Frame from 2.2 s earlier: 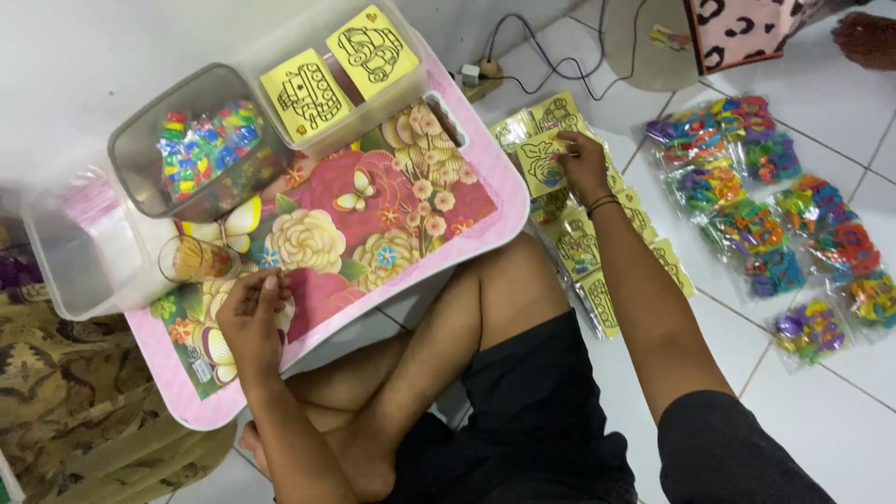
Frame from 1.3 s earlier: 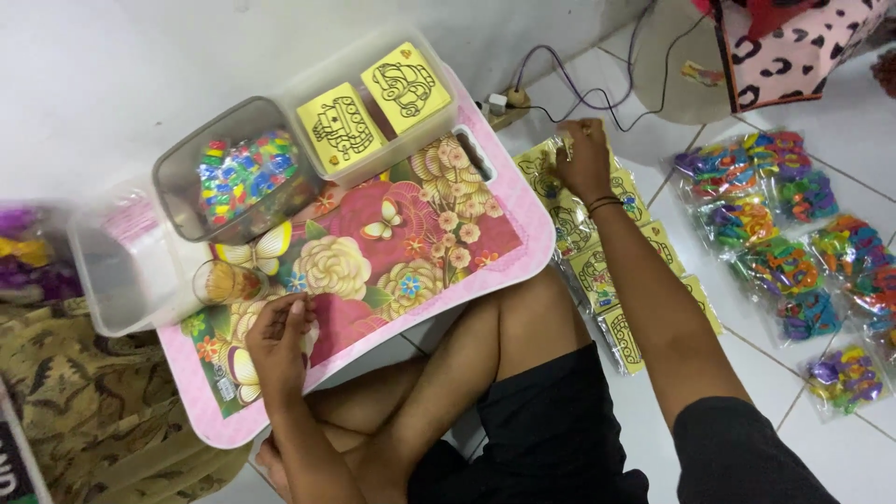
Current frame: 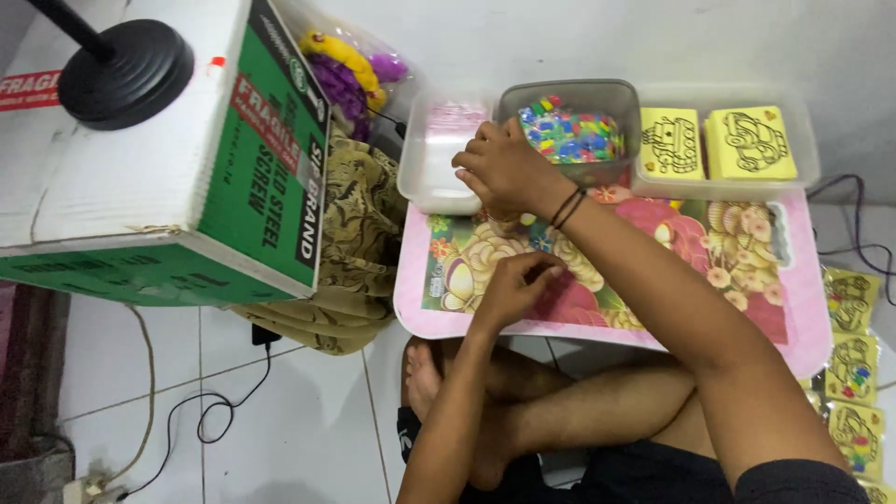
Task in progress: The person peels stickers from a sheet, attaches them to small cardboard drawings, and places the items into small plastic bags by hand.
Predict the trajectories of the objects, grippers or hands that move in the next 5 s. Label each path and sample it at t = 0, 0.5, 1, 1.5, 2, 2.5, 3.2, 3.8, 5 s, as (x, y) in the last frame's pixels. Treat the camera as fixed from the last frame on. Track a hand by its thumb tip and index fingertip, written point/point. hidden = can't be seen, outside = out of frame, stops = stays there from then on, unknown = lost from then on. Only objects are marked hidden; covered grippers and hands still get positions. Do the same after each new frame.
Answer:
small clear plastic bag: hidden hidden hidden (470, 145) (612, 267) (604, 273) (596, 270) stops
left hand: (558, 272)/(563, 268) (553, 276)/(551, 277) (554, 278)/(552, 279) (554, 273)/(563, 271) (580, 262)/(585, 255) (584, 269)/(578, 271) (581, 270)/(579, 275) (581, 274)/(568, 274) (577, 268)/(587, 266)
right hand: (458, 170)/(462, 165) (456, 187)/(457, 164) (459, 169)/(459, 163) (506, 139)/(505, 145) (627, 274)/(628, 267) (640, 257)/(622, 253) (616, 264)/(612, 255) (621, 256)/(639, 214) (624, 261)/(621, 244)

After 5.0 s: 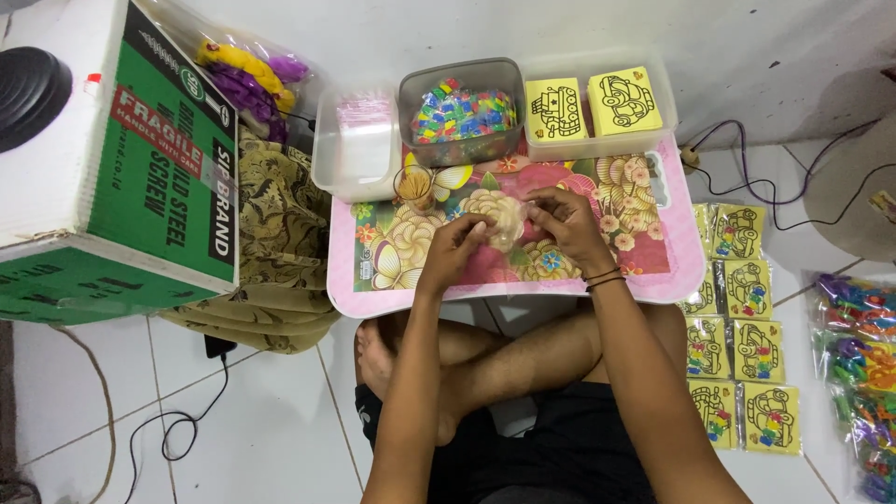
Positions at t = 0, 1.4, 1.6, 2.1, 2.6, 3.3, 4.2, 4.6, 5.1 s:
yellow card with ship drawing: (554, 109) (554, 109) (554, 109) (554, 109) (554, 109) (554, 109) (554, 109) (594, 88) (566, 189)
left hand: (484, 226)/(496, 224) (497, 241)/(495, 242) (499, 239)/(494, 240) (500, 240)/(496, 245) (497, 235)/(496, 244) (497, 229)/(493, 244) (500, 230)/(496, 245) (492, 231)/(491, 246) (491, 235)/(491, 248)
right hand: (530, 216)/(525, 201) (532, 199)/(526, 228) (540, 197)/(533, 224) (542, 196)/(544, 226) (550, 194)/(551, 226) (576, 160)/(586, 143) (577, 119)/(606, 117) (615, 100)/(625, 72) (587, 177)/(594, 158)

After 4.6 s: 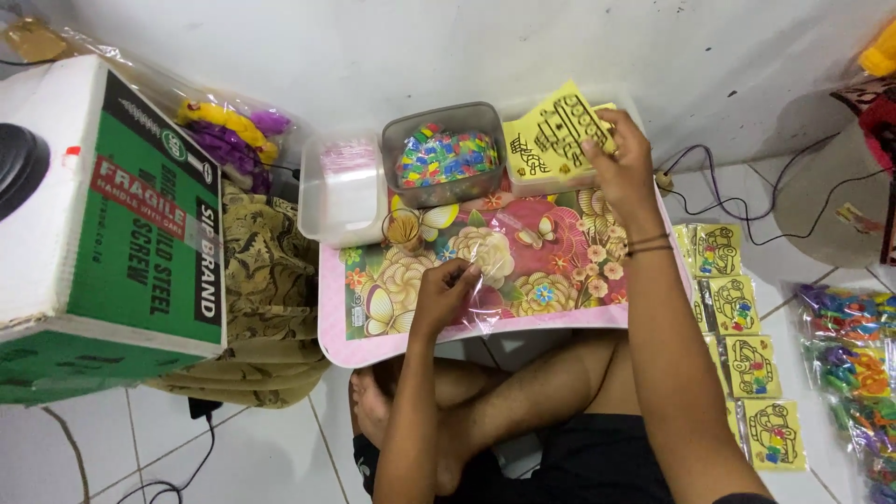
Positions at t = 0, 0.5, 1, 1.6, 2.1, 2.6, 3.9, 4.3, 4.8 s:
small clear plastic bag: (486, 266) (486, 272) (487, 286) (495, 284) (503, 289) (509, 259) stops
yellow card with ship drawing: (567, 129) (549, 224) (536, 263) (513, 271) (501, 290) (506, 258) (495, 267) stops
left hand: (480, 270)/(480, 284) (479, 274)/(479, 287) (481, 282)/(484, 288) (484, 286)/(479, 300) (484, 291)/(488, 289) (474, 272)/(477, 269) (480, 278)/(474, 290) (477, 274)/(473, 287) (465, 269)/(471, 252)
right hand: (588, 138)/(595, 112) (567, 212)/(573, 193) (542, 241)/(545, 217) (538, 244)/(531, 229) (527, 271)/(519, 249) (534, 246)/(543, 231) (520, 275)/(536, 269) (527, 263)/(528, 250) (535, 254)/(531, 245)

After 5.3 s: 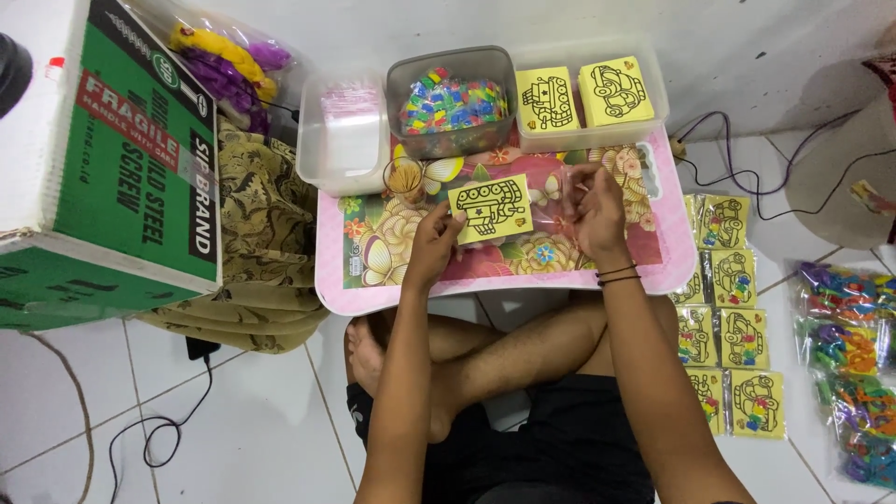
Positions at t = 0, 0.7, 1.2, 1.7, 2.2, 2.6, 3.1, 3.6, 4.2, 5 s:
small sachet of multicolored pieces: hidden hidden hidden (445, 96) (576, 161) (568, 200) (544, 209) (533, 215) (504, 215) (490, 214)
right hand: (606, 168)/(573, 168) (481, 98)/(463, 99) (449, 95)/(430, 81) (440, 87)/(444, 81) (595, 156)/(603, 147) (585, 196)/(592, 188) (555, 211)/(559, 199) (556, 213)/(566, 203) (521, 210)/(556, 181) (501, 210)/(507, 211)

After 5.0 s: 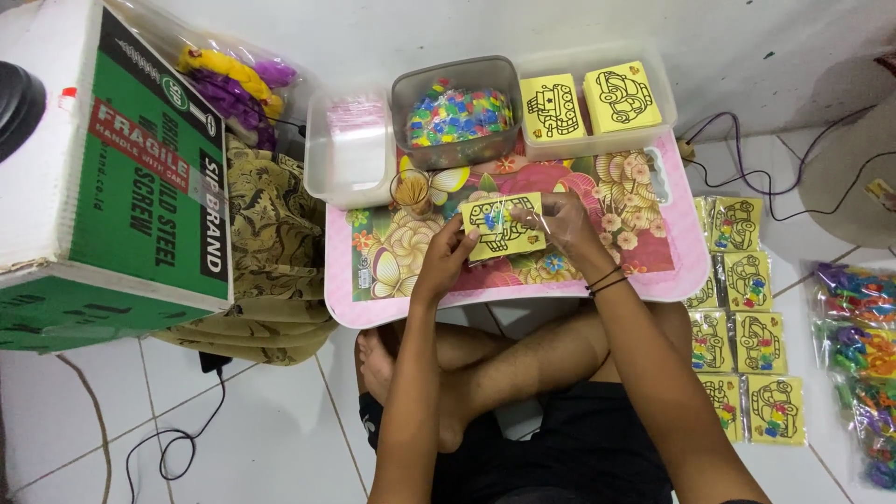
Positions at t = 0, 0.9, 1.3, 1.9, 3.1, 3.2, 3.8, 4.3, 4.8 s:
small sachet of multicolored pieces: (498, 220) (490, 221) (488, 222) (489, 223) (490, 224) (490, 224) (486, 221) (485, 217) (476, 216)
right hand: (510, 215)/(516, 216) (510, 226)/(515, 218) (508, 227)/(515, 220) (508, 226)/(514, 224) (510, 227)/(519, 226) (511, 225)/(518, 225) (510, 219)/(518, 227) (532, 221)/(530, 199) (465, 183)/(448, 164)

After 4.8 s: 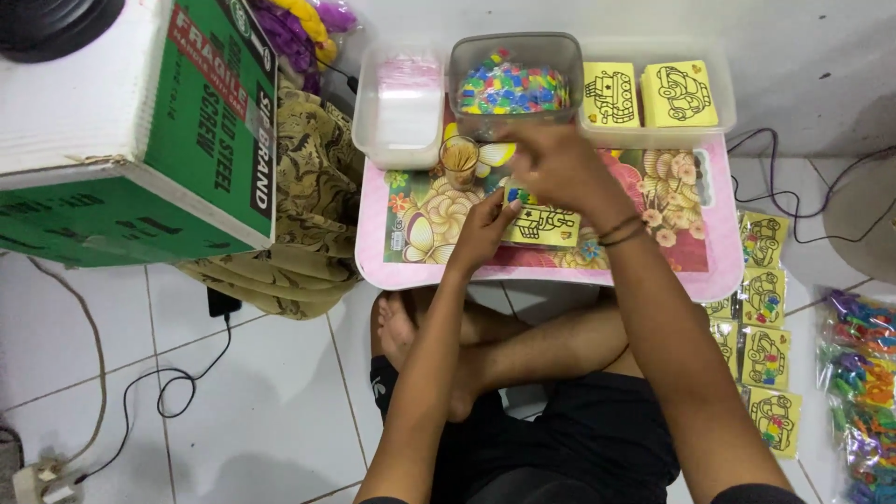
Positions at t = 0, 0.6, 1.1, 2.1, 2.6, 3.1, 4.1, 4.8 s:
yellow card with ship drawing: (542, 221) (533, 224) (532, 225) (531, 224) (537, 224) (536, 222) (535, 213) (529, 206)
thin wooden stick: hidden hidden hidden hidden (461, 150) (457, 148) (633, 194) (565, 197)
left hand: (515, 206)/(523, 204) (514, 212)/(516, 224) (516, 214)/(513, 229) (515, 210)/(518, 217) (518, 209)/(520, 215) (518, 207)/(522, 213) (510, 203)/(520, 193) (501, 197)/(509, 187)
right hand: (523, 159)/(508, 137) (473, 177)/(468, 172) (471, 177)/(460, 167) (469, 161)/(467, 166) (475, 136)/(465, 139) (470, 134)/(467, 141) (661, 193)/(657, 194) (570, 210)/(575, 203)

